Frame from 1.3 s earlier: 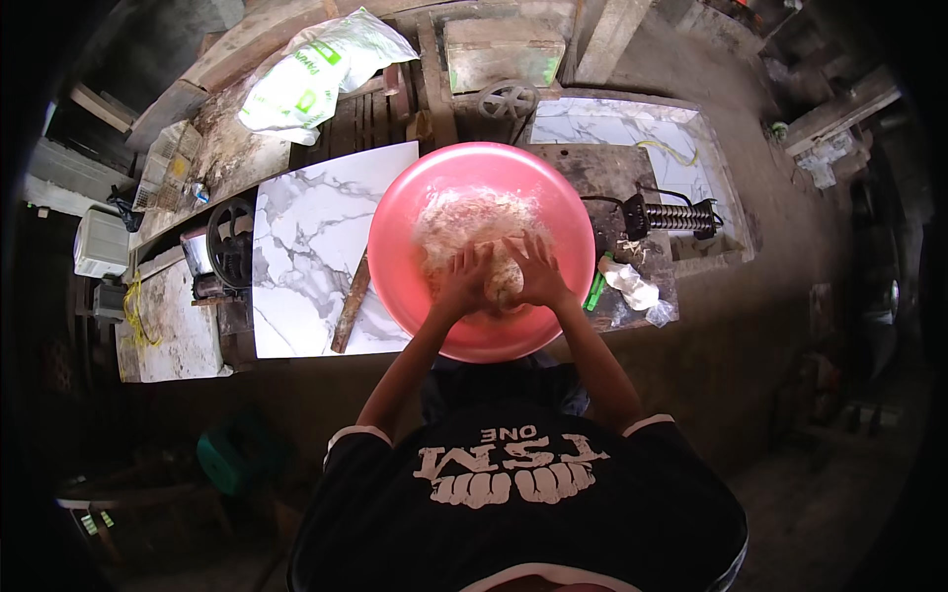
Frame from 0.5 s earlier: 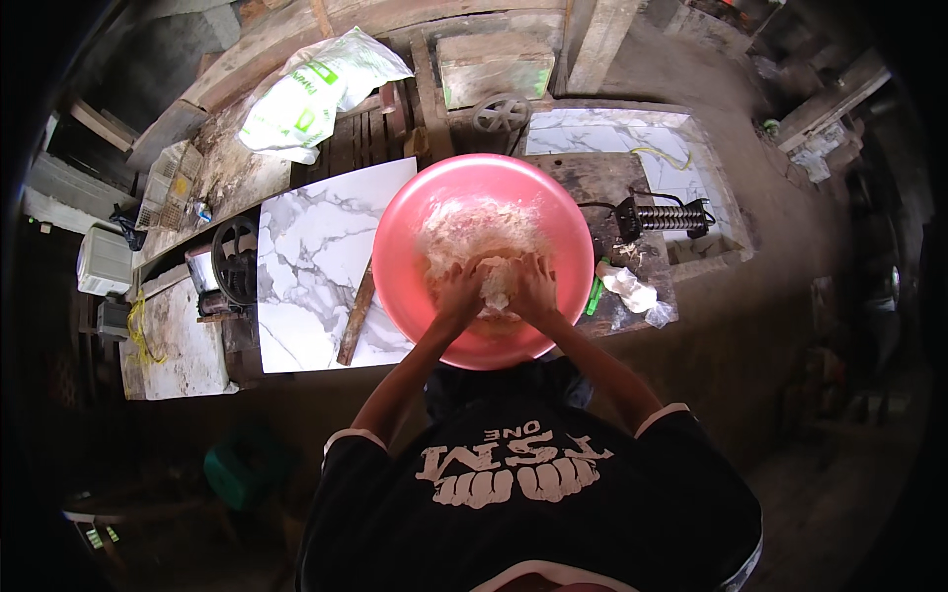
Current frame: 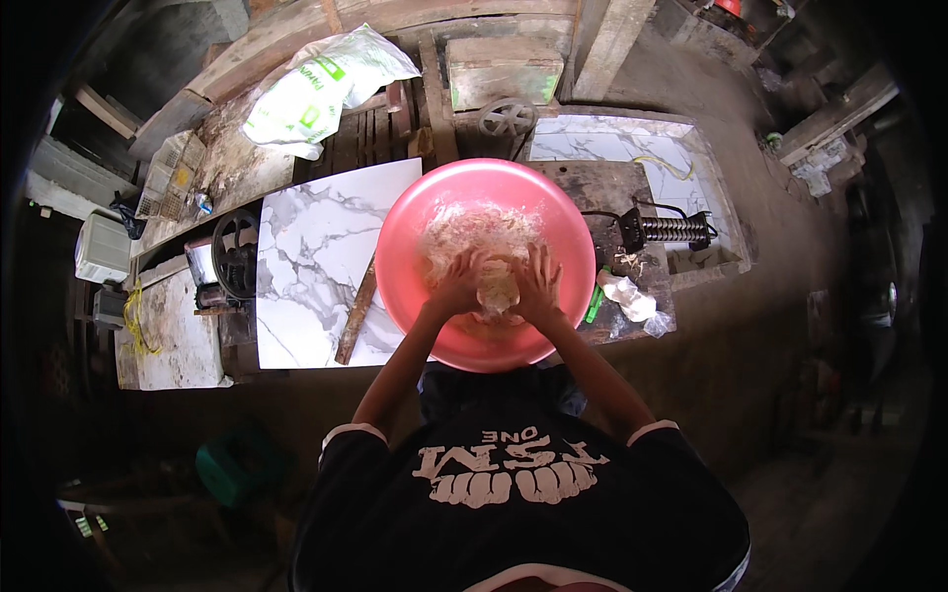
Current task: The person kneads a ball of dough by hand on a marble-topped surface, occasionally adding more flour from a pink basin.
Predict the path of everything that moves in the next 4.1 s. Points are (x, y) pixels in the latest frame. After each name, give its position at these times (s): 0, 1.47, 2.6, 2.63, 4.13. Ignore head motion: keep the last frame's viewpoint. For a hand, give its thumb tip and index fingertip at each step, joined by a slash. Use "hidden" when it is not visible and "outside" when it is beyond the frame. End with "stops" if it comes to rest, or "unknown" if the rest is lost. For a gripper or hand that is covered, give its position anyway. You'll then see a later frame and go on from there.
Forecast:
large ball of dough: (496, 287) (476, 264) (486, 246) (485, 245) (493, 243)
left hand: (487, 300)/(481, 251) (477, 292)/(454, 245) (484, 267)/(469, 244) (481, 263)/(465, 244) (474, 239)/(462, 242)
right hand: (513, 307)/(519, 264) (495, 273)/(505, 239) (502, 272)/(514, 250) (502, 268)/(516, 248) (507, 252)/(516, 233)

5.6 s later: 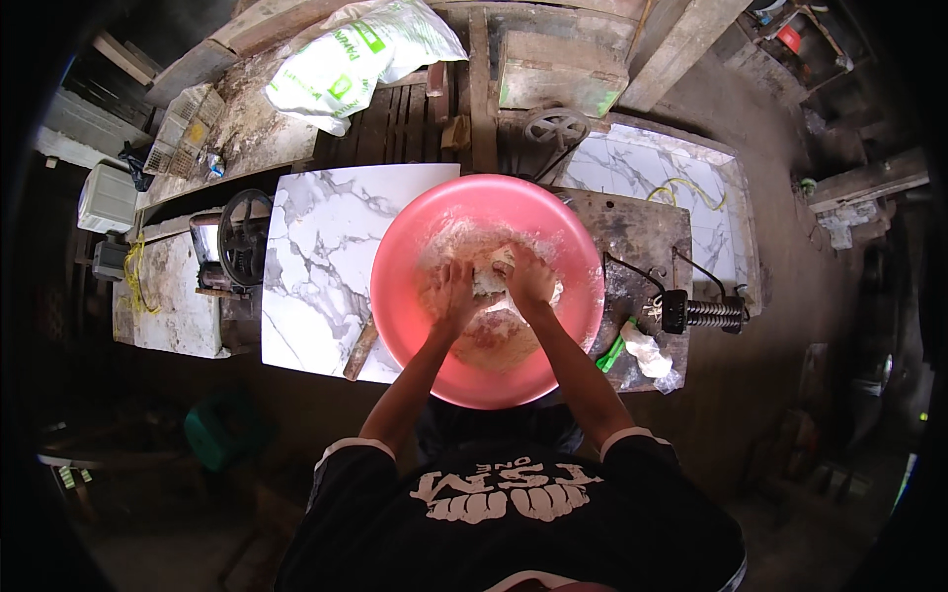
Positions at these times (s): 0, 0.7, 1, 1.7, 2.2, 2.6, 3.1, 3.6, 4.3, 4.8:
large ball of dough: (489, 274) (482, 215) (476, 228) (496, 255) (490, 277) (486, 249) (486, 256) (474, 265) (504, 216) (501, 237)
left hand: (495, 304)/(468, 265) (450, 224)/(439, 222) (458, 225)/(438, 211) (487, 256)/(475, 234) (478, 270)/(474, 269) (464, 235)/(466, 250) (476, 273)/(468, 239) (469, 292)/(460, 245) (462, 248)/(461, 225) (493, 237)/(483, 223)
right hand: (510, 273)/(512, 248) (518, 207)/(525, 197) (500, 233)/(512, 216) (492, 255)/(503, 230) (492, 250)/(503, 243) (498, 222)/(511, 217) (497, 276)/(507, 233) (479, 292)/(473, 237) (496, 220)/(529, 194) (507, 248)/(530, 230)

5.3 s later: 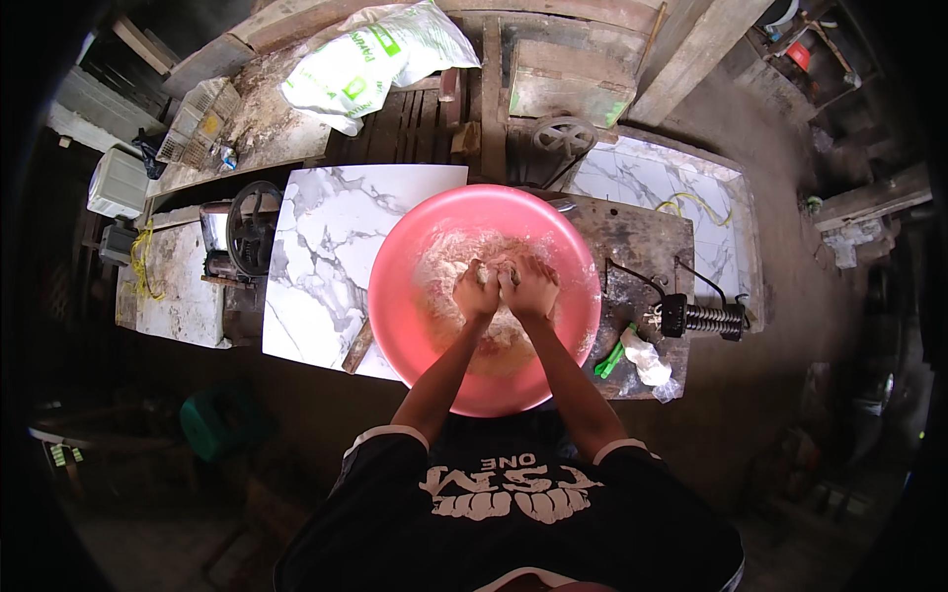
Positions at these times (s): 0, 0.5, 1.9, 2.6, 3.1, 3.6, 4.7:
large ball of dough: (502, 286) (505, 275) (499, 238) (495, 278) (491, 295) (493, 314) (499, 275)
left hand: (496, 274)/(479, 266) (499, 272)/(480, 264) (490, 256)/(474, 222) (492, 273)/(472, 246) (478, 262)/(473, 264) (471, 269)/(472, 289) (487, 257)/(469, 246)
right hand: (506, 278)/(515, 264) (519, 255)/(527, 257) (509, 253)/(515, 223) (494, 309)/(510, 254) (488, 319)/(483, 261) (491, 335)/(493, 293) (507, 267)/(510, 248)

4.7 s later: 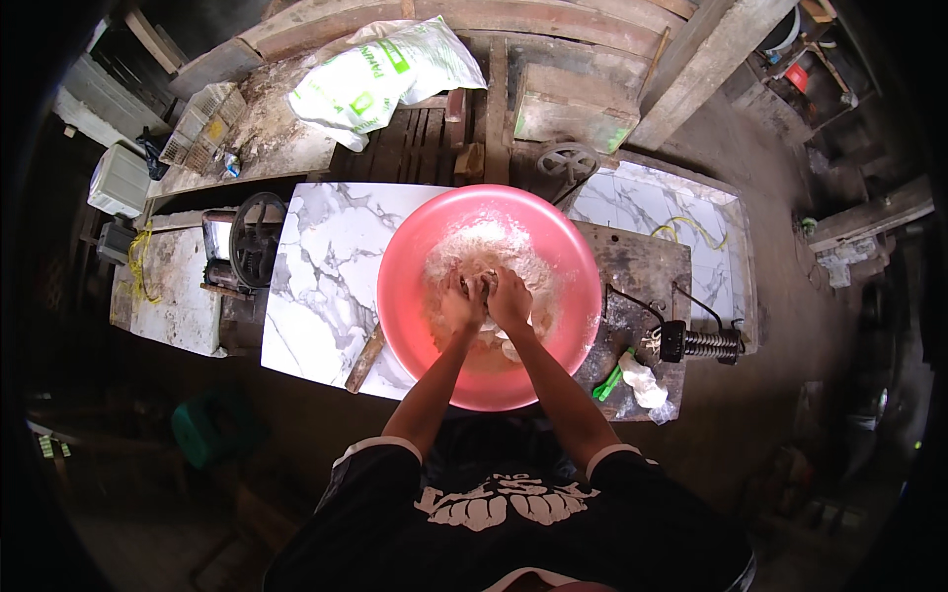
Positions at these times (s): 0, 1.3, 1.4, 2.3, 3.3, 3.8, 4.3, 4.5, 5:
large ball of dough: (486, 302) (468, 284) (471, 284) (496, 303) (445, 261) (450, 278) (457, 306) (452, 327) (435, 328)
left hand: (475, 283)/(457, 272) (461, 266)/(460, 255) (460, 266)/(461, 257) (485, 270)/(481, 274) (417, 251)/(416, 229) (447, 282)/(443, 265) (446, 297)/(453, 296) (441, 316)/(446, 318) (425, 317)/(428, 325)
right hand: (494, 294)/(497, 275) (468, 292)/(463, 263) (470, 304)/(467, 271) (482, 330)/(498, 279) (445, 272)/(479, 234) (460, 271)/(464, 264) (460, 296)/(461, 294) (454, 312)/(459, 321) (442, 320)/(449, 332)

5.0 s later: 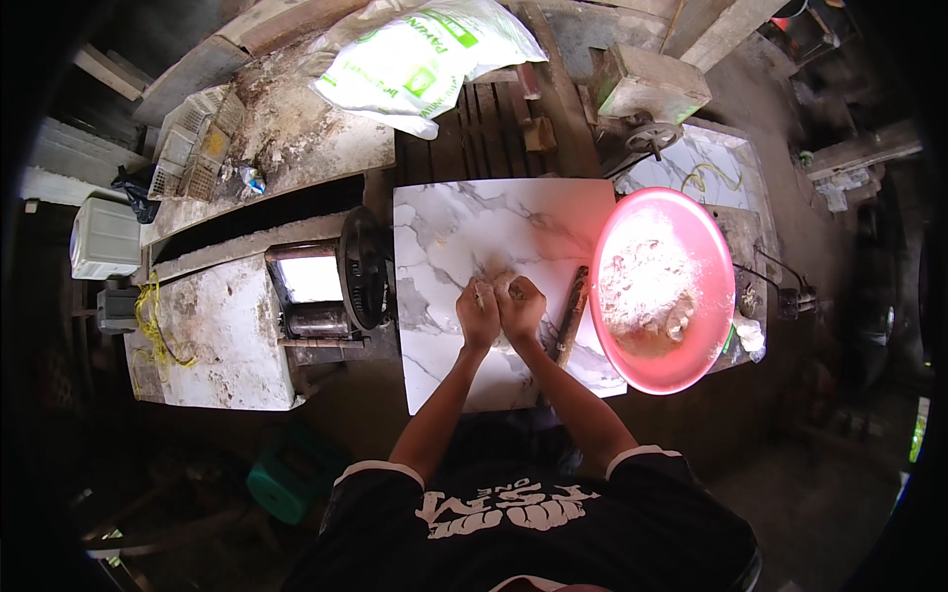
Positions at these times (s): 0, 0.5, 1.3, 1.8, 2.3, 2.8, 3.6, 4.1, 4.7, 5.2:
large ball of dough: (499, 297) (493, 283) (495, 300) (491, 282) (500, 305) (496, 310) (484, 250) (497, 274) (488, 302) (479, 286)
left hand: (487, 289)/(490, 296) (481, 264)/(478, 247) (488, 291)/(479, 286) (471, 258)/(465, 251) (490, 275)/(492, 274) (480, 305)/(482, 304) (471, 226)/(468, 227) (487, 254)/(478, 238) (470, 291)/(468, 285) (452, 245)/(458, 250)
right hand: (505, 288)/(514, 299) (497, 268)/(507, 251) (502, 287)/(511, 277) (496, 261)/(506, 251) (501, 277)/(509, 273) (501, 303)/(506, 300) (492, 227)/(501, 232) (510, 249)/(519, 231) (496, 287)/(502, 278) (495, 249)/(503, 246)

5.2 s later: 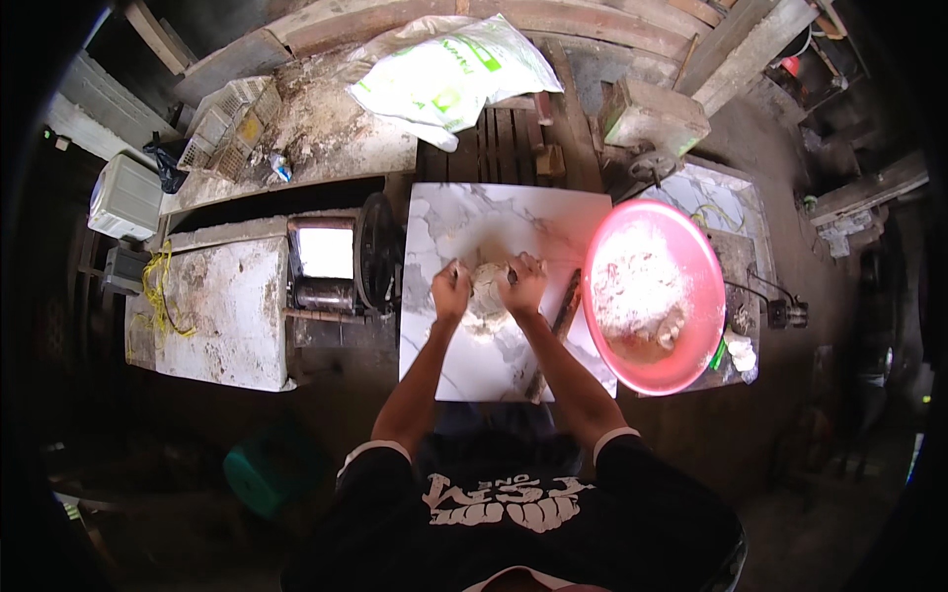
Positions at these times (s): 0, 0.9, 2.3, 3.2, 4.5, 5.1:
large ball of dough: (486, 295) (495, 299) (487, 309) (487, 309) (458, 294) (493, 289)
small lump of dough: (670, 329) (670, 329) (640, 321) (587, 319) hidden hidden
left hand: (461, 268)/(466, 273) (491, 294)/(491, 295) (551, 314)/(553, 294) (515, 321)/(518, 298) (431, 281)/(440, 272) (538, 280)/(537, 266)
right hand: (501, 275)/(509, 273) (505, 289)/(509, 287) (605, 324)/(624, 303) (524, 334)/(522, 310) (468, 292)/(463, 258) (540, 254)/(541, 248)

